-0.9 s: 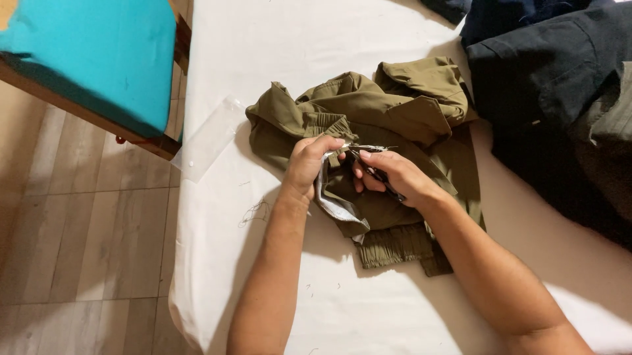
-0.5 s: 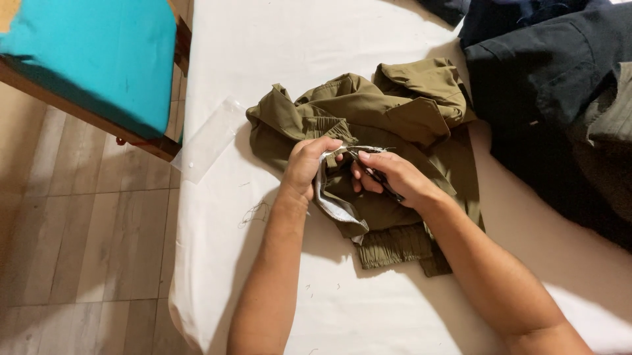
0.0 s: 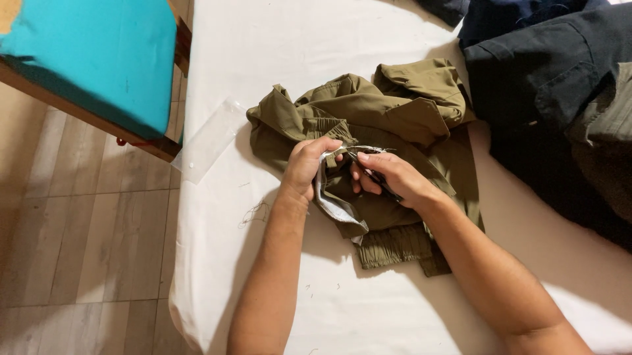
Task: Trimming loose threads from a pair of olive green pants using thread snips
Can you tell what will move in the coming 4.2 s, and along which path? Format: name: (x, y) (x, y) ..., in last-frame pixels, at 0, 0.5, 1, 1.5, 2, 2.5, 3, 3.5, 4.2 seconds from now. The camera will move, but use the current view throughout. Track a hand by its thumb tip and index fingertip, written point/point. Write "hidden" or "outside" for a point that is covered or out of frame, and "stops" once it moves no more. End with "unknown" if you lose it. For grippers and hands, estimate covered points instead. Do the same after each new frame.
black thread snips: (377, 177) (376, 177) (383, 173) (398, 151) (386, 168) (386, 169) (385, 168) (403, 144) hidden
left hand: (339, 146)/(342, 157) (343, 145)/(344, 158) (336, 146)/(335, 154) (342, 139)/(336, 144) (343, 139)/(341, 143) (346, 140)/(345, 144) (345, 142)/(345, 145) (339, 139)/(341, 144) (329, 124)/(329, 135)
right hand: (360, 152)/(360, 184) (362, 150)/(358, 178) (371, 142)/(361, 163) (396, 120)/(377, 139) (373, 142)/(365, 165) (370, 142)/(364, 164) (371, 142)/(366, 162) (379, 143)/(382, 131) (417, 115)/(408, 116)

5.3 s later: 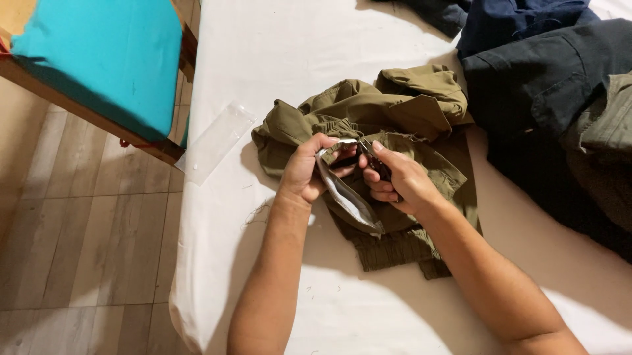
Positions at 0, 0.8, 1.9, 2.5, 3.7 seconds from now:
left hand: (337, 139)/(343, 140) (341, 146)/(350, 147) (339, 144)/(345, 147) (338, 142)/(336, 152) (338, 144)/(342, 146)

